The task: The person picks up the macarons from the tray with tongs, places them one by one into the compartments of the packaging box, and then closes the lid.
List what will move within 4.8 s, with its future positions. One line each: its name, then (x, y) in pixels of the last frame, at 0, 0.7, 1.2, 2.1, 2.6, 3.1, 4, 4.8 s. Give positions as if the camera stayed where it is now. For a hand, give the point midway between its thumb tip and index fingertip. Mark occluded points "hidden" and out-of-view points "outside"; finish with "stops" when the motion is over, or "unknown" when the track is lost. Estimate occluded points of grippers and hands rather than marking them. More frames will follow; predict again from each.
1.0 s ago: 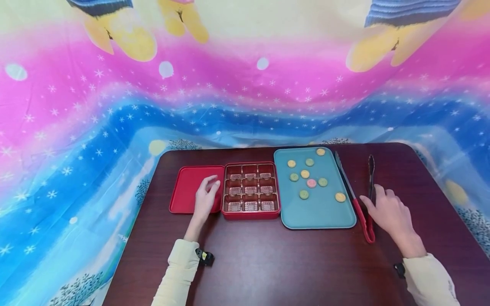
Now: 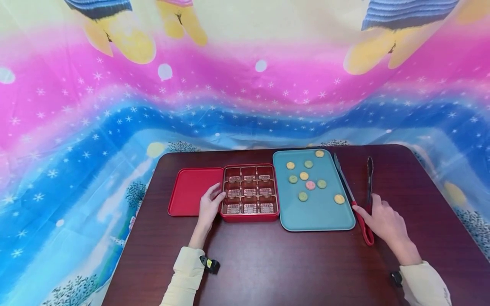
metal tongs with red handles: (359, 200) (360, 200) (361, 200) (372, 189) (367, 184) (356, 182) (347, 179) (347, 179)
right hand: (370, 204) (368, 203) (370, 209) (386, 206) (383, 202) (372, 200) (364, 198) (364, 197)

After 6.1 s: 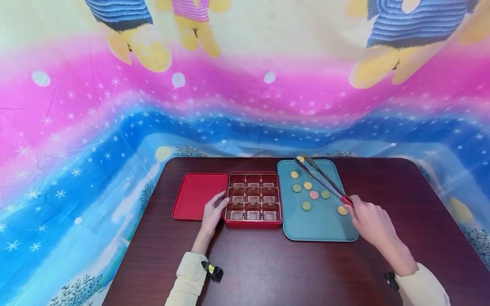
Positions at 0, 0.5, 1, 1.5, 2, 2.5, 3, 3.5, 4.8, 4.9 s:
metal tongs with red handles: (333, 188) (317, 194) (306, 198) (303, 199) (301, 201) (312, 197) (317, 199) (332, 193) (343, 195) (343, 195)
yellow macaron: (300, 159) (282, 167) (273, 173) (269, 176) (267, 180) (269, 186) stops
right hand: (353, 208) (339, 215) (331, 219) (326, 219) (324, 222) (333, 215) (338, 219) (353, 216) (361, 221) (361, 222)

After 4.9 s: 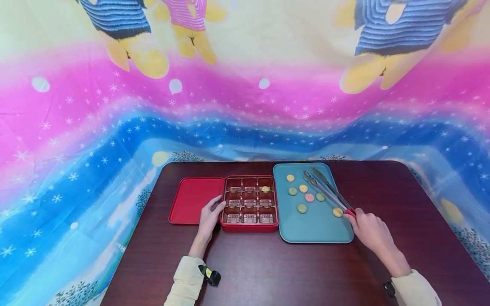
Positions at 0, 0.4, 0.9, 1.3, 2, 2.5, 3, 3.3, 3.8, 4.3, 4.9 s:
metal tongs with red handles: (337, 196) (336, 197) (335, 198) (335, 198) (335, 199) (336, 196) (337, 199) (339, 200) (342, 203) (339, 199) (324, 198)
green macaron: (309, 177) (309, 177) (309, 177) (309, 177) (312, 178) (313, 175) (312, 178) (315, 179) (317, 182) (315, 177) (297, 174)

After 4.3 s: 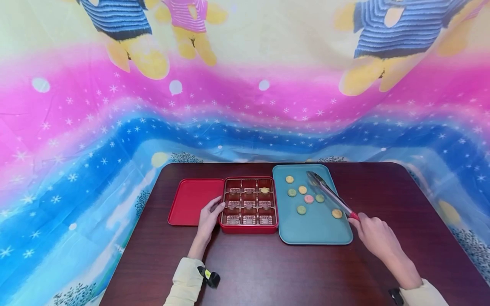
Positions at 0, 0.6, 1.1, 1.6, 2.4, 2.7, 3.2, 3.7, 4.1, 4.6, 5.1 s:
metal tongs with red handles: (338, 201) (324, 199) (311, 206) (299, 214) (296, 221) (296, 221) (298, 217) (308, 213) (311, 215) (319, 210) (328, 205)
green macaron: (314, 178) (296, 175) (282, 183) (268, 193) (265, 199) (265, 199) (266, 203) stops
right hand: (358, 226) (345, 223) (331, 228) (325, 238) (321, 243) (320, 243) (320, 238) (328, 235) (330, 235) (338, 232) (353, 230)

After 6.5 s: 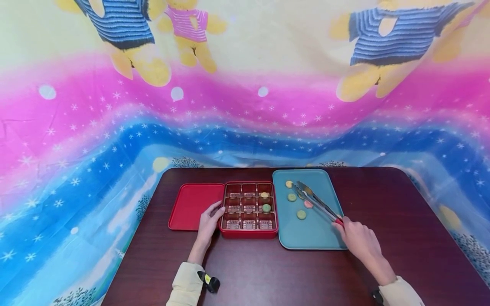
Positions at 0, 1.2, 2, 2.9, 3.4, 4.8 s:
right hand: (342, 229) (340, 230) (342, 229) (339, 223) (341, 228) (332, 222)

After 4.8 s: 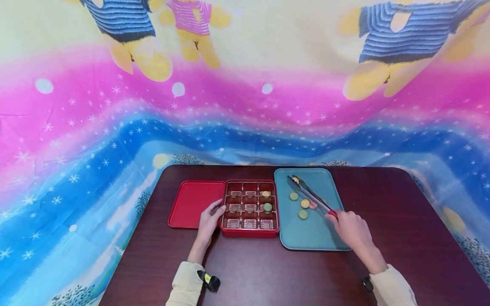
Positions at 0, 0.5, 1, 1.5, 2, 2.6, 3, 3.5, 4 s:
metal tongs with red handles: (319, 201) (317, 202) (307, 208) (302, 220) (302, 231) (299, 235) (300, 234) (316, 218) (320, 216)
yellow macaron: (296, 180) (291, 179) (278, 185) (272, 197) (269, 208) (267, 214) (265, 223) stops
right hand: (334, 223) (334, 223) (328, 231) (325, 243) (327, 252) (326, 257) (323, 254) (335, 238) (338, 237)

